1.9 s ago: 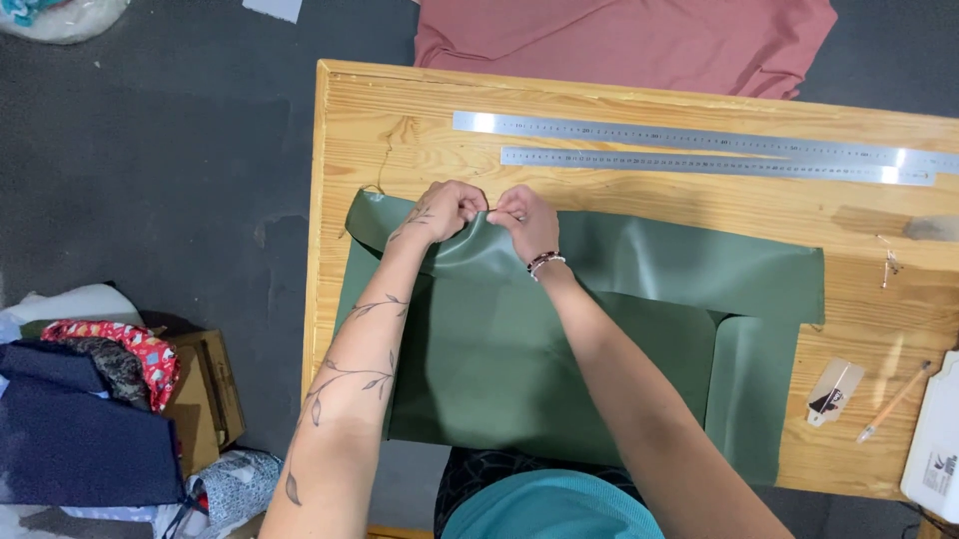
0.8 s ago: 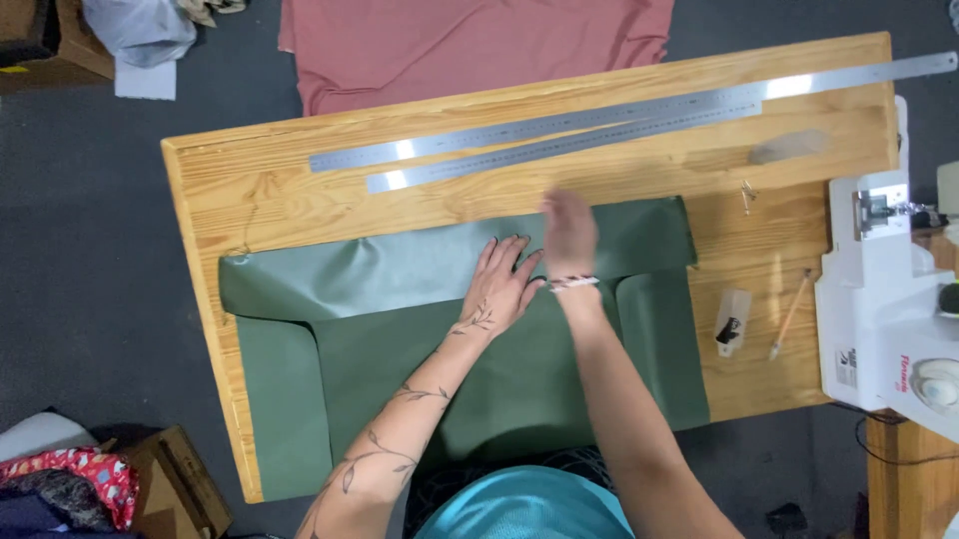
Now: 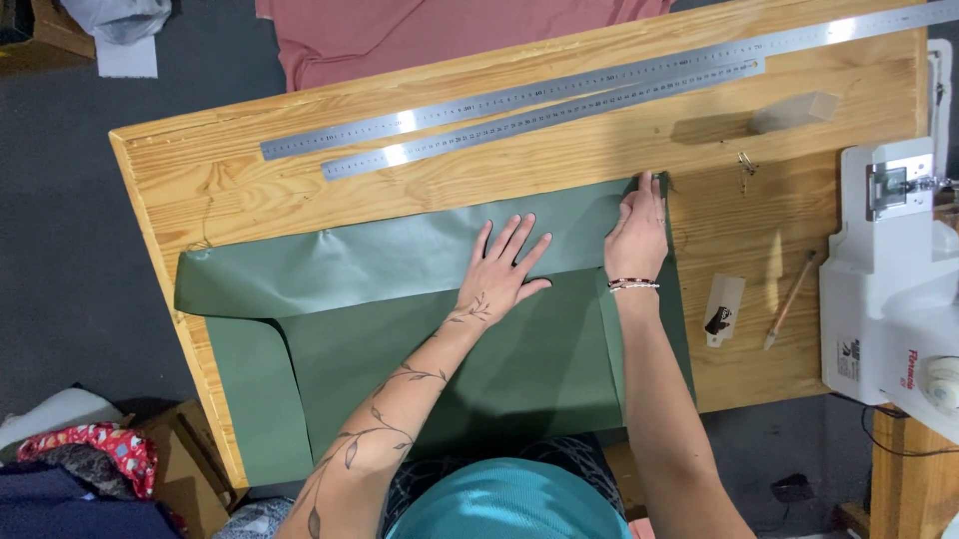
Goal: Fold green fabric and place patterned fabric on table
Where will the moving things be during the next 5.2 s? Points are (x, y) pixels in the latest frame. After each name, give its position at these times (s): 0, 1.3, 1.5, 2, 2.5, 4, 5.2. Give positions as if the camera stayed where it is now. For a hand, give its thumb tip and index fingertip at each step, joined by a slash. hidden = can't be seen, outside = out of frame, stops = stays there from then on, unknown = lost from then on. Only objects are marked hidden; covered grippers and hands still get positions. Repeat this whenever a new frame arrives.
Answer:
left hand: (554, 281)/(551, 236) (510, 234)/(507, 226) (492, 213)/(485, 205) (486, 212)/(481, 208) (481, 208)/(497, 207) (474, 277)/(457, 229) (406, 290)/(346, 241)
right hand: (627, 205)/(647, 176) (513, 205)/(509, 204) (515, 211)/(510, 205) (520, 215)/(515, 209) (511, 207)/(507, 206) (460, 284)/(458, 231) (444, 272)/(452, 225)

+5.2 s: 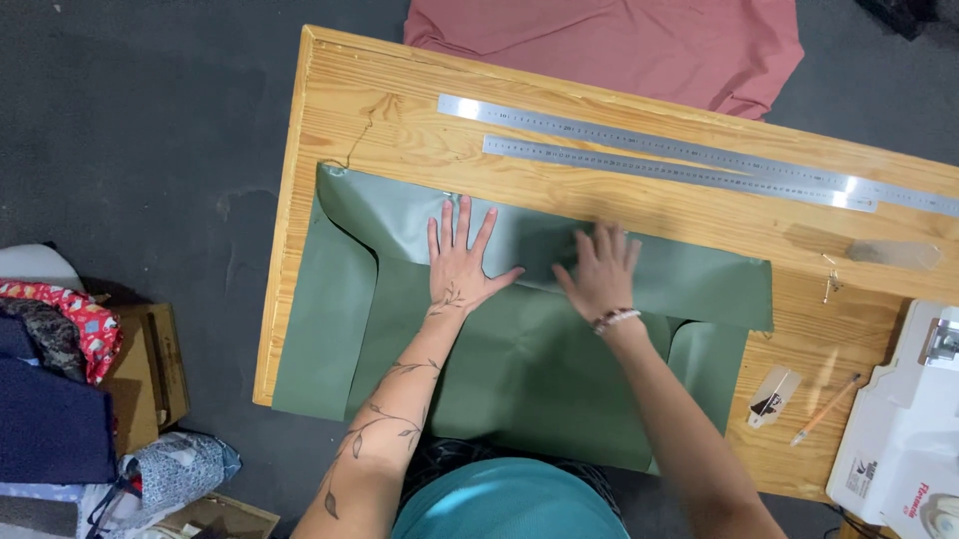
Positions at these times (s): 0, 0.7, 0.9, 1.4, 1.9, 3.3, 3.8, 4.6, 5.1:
small sewing pin: (450, 196) (455, 197) (453, 196) hidden hidden hidden (480, 202) stops
left hand: (524, 273)/(496, 208) (507, 266)/(485, 219) (509, 264)/(484, 221) (476, 217)/(443, 183) (453, 197)/(366, 152) (470, 207)/(392, 135) (466, 201)/(466, 191) (474, 205)/(471, 206) (465, 203)/(478, 203)
right hand: (553, 271)/(578, 233) (463, 204)/(469, 197) (470, 201)/(468, 193) (613, 224)/(612, 215) (605, 259)/(604, 259) (574, 236)/(575, 231) (487, 212)/(489, 208) stops

